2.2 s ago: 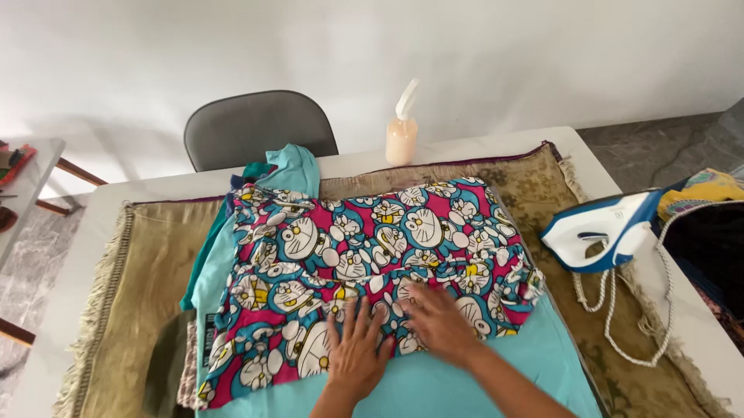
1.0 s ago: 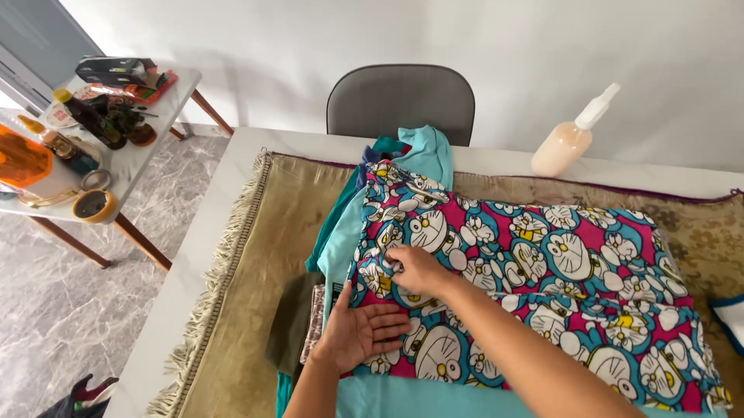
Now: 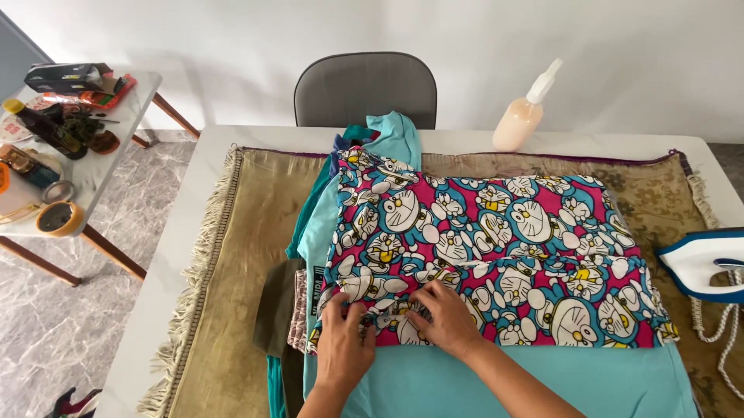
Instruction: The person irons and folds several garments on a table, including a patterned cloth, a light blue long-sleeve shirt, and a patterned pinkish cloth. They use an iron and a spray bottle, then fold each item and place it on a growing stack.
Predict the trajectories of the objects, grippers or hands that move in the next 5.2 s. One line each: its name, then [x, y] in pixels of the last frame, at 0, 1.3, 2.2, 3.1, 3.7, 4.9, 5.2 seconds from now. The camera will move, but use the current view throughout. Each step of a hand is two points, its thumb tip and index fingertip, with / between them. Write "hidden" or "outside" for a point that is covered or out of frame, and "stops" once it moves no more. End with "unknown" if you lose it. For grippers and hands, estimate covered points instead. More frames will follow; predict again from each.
pink and blue cartoon-print garment: [482, 258] [458, 247] [481, 282] [467, 295] [484, 286] [493, 293] [490, 291]
left hand: [372, 330]/[363, 310] [337, 211]/[323, 210] [318, 263]/[319, 259] [322, 281]/[326, 273] [476, 289]/[461, 245] [347, 291]/[338, 278] [342, 290]/[333, 279]
right hand: [407, 315]/[414, 300] [559, 200]/[549, 180] [624, 262]/[626, 250] [610, 288]/[608, 284] [610, 240]/[621, 243] [422, 287]/[423, 284] [433, 278]/[438, 274]

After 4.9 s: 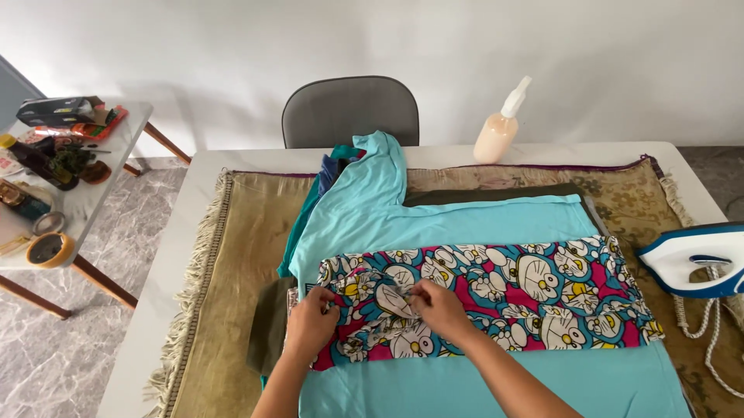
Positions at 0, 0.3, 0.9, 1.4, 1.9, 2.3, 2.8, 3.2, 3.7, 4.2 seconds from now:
pink and blue cartoon-print garment: [477, 300] [471, 298] [465, 295] [459, 291] [457, 293] [468, 292] [511, 287] [545, 299] stops
white and blue clothes iron: [701, 260] [701, 260] [701, 260] [701, 260] [701, 260] [701, 260] [698, 260] [665, 238] [592, 283] [624, 301]
left hand: [338, 307]/[329, 295] [332, 307]/[322, 297] [320, 252]/[313, 254] [330, 254]/[327, 254] [314, 263]/[316, 254] [364, 308]/[355, 277] [487, 322]/[488, 288] [504, 324]/[497, 293] [490, 340]/[479, 312] [473, 345]/[467, 324]
right hand: [411, 298]/[413, 295] [423, 288]/[427, 284] [406, 292]/[405, 286] [405, 292]/[405, 286] [407, 287]/[405, 282] [414, 284]/[415, 277] [664, 283]/[733, 308] [674, 243]/[697, 228] [567, 265]/[579, 242] [598, 279]/[612, 255]

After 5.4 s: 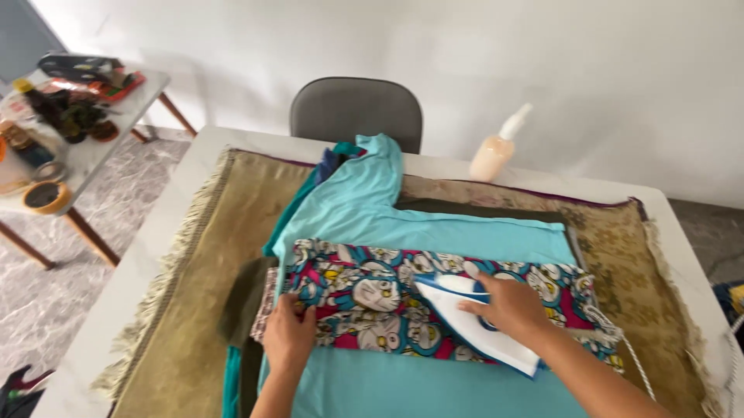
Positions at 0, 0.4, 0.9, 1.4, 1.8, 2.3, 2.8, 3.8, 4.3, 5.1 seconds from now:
pink and blue cartoon-print garment: [436, 304] [421, 308] [429, 309] [435, 307] [435, 307] [435, 307] [435, 307] [435, 307] [435, 307] [458, 308]
white and blue clothes iron: [479, 319] [323, 279] [327, 272] [307, 311] [306, 329] [305, 340] [335, 275] [461, 309] [598, 332] [665, 330]
left hand: [312, 309]/[295, 301] [281, 308]/[276, 304] [284, 313]/[279, 313] [232, 307]/[231, 309] [220, 311]/[221, 312] [228, 301]/[227, 299] [235, 298]/[234, 294] [337, 342]/[342, 331] [451, 336]/[449, 317] [528, 340]/[523, 297]
right hand: [458, 308]/[474, 283] [327, 280]/[337, 249] [329, 269]/[343, 243] [318, 323]/[323, 297] [317, 340]/[324, 312] [308, 350]/[320, 320] [334, 272]/[345, 247] [447, 295]/[468, 273] [581, 309]/[610, 312] [578, 296]/[572, 262]

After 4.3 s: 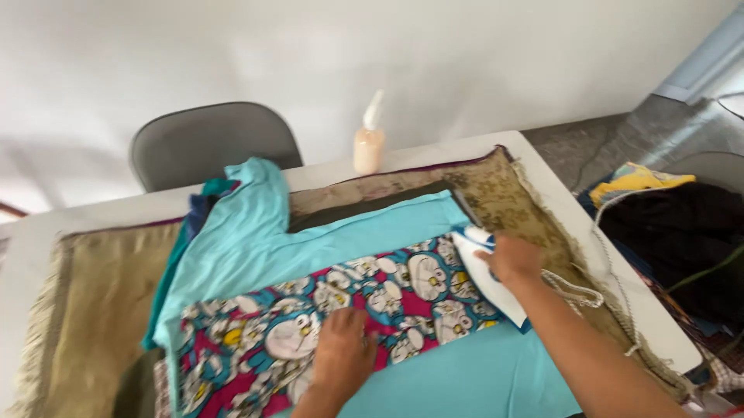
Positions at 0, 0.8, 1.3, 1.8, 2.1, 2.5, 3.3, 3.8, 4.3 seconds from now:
pink and blue cartoon-print garment: [343, 319] [370, 306] [339, 323] [278, 357] [274, 359] [277, 370] outside outside outside
white and blue clothes iron: [494, 273] [541, 249] stops
left hand: [373, 336]/[366, 318] [444, 304]/[427, 267] [392, 283]/[393, 276] [229, 335]/[240, 321] [196, 363]/[193, 341] [280, 301]/[254, 250] outside outside outside
right hand: [478, 255]/[501, 248] [474, 244]/[459, 216] [421, 245]/[419, 235] [270, 270]/[279, 259] [343, 316]/[364, 308] [330, 319]/[324, 294] outside outside outside

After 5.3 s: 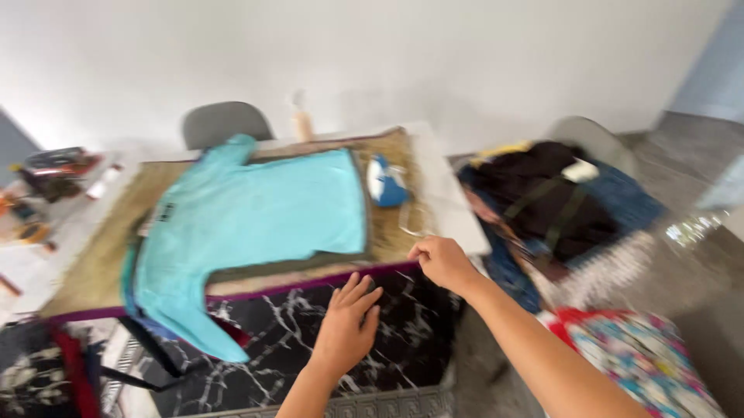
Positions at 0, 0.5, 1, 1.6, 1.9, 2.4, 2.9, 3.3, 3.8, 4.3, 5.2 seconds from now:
white and blue clothes iron: [386, 182] [384, 177] [409, 201] [335, 247] [317, 249] [203, 255] [183, 264] [261, 249] [218, 234] [201, 235] [215, 228]
left hand: [375, 309]/[380, 291] [311, 252]/[314, 236] [302, 233]/[304, 223] [240, 272]/[244, 260] [177, 282]/[165, 271] [149, 292]/[150, 294] [152, 294]/[152, 297] [167, 253]/[161, 255] [149, 247]/[158, 237] [149, 263]/[151, 255] [176, 228]/[174, 229]
right hand: [422, 255]/[414, 256] [379, 189]/[375, 183] [399, 182]/[410, 178] [318, 251]/[326, 234] [294, 252]/[307, 235] [176, 264]/[190, 246] [157, 270]/[173, 252] [233, 244]/[254, 229] [193, 232]/[210, 219] [183, 242]/[188, 227] [194, 226]/[209, 213]

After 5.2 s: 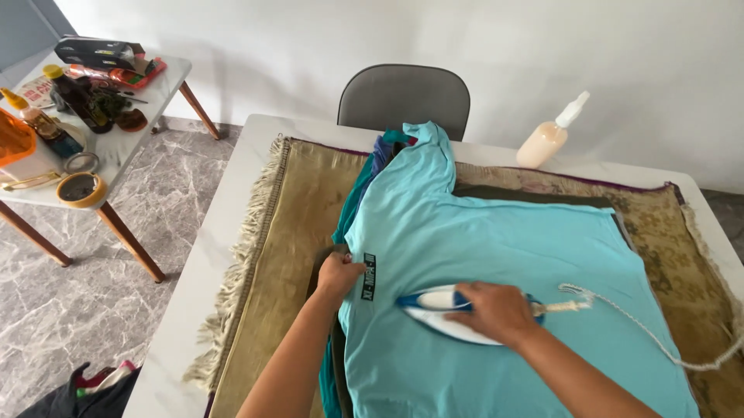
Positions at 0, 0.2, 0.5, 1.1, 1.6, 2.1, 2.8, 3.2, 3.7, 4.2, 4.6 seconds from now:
white and blue clothes iron: [465, 313] [448, 274] [410, 229] [433, 245] [513, 255] [582, 238] [595, 263] [643, 290] [592, 362] [518, 405] outside
left hand: [366, 268]/[351, 260] [361, 264]/[343, 253] [355, 264]/[358, 241] [347, 271]/[343, 244] [451, 279]/[439, 248] [473, 290]/[455, 258] [510, 281]/[497, 250] [491, 281]/[478, 261] [469, 353]/[464, 317] [408, 375]/[394, 340] [393, 378]/[378, 345]
right hand: [450, 314]/[462, 290] [425, 269]/[442, 248] [391, 231]/[403, 207] [416, 240]/[429, 226] [497, 245]/[513, 230] [564, 232]/[578, 216] [580, 249]/[586, 240] [622, 270]/[641, 265] [575, 364]/[581, 342] outside/[500, 384] outside/[621, 390]

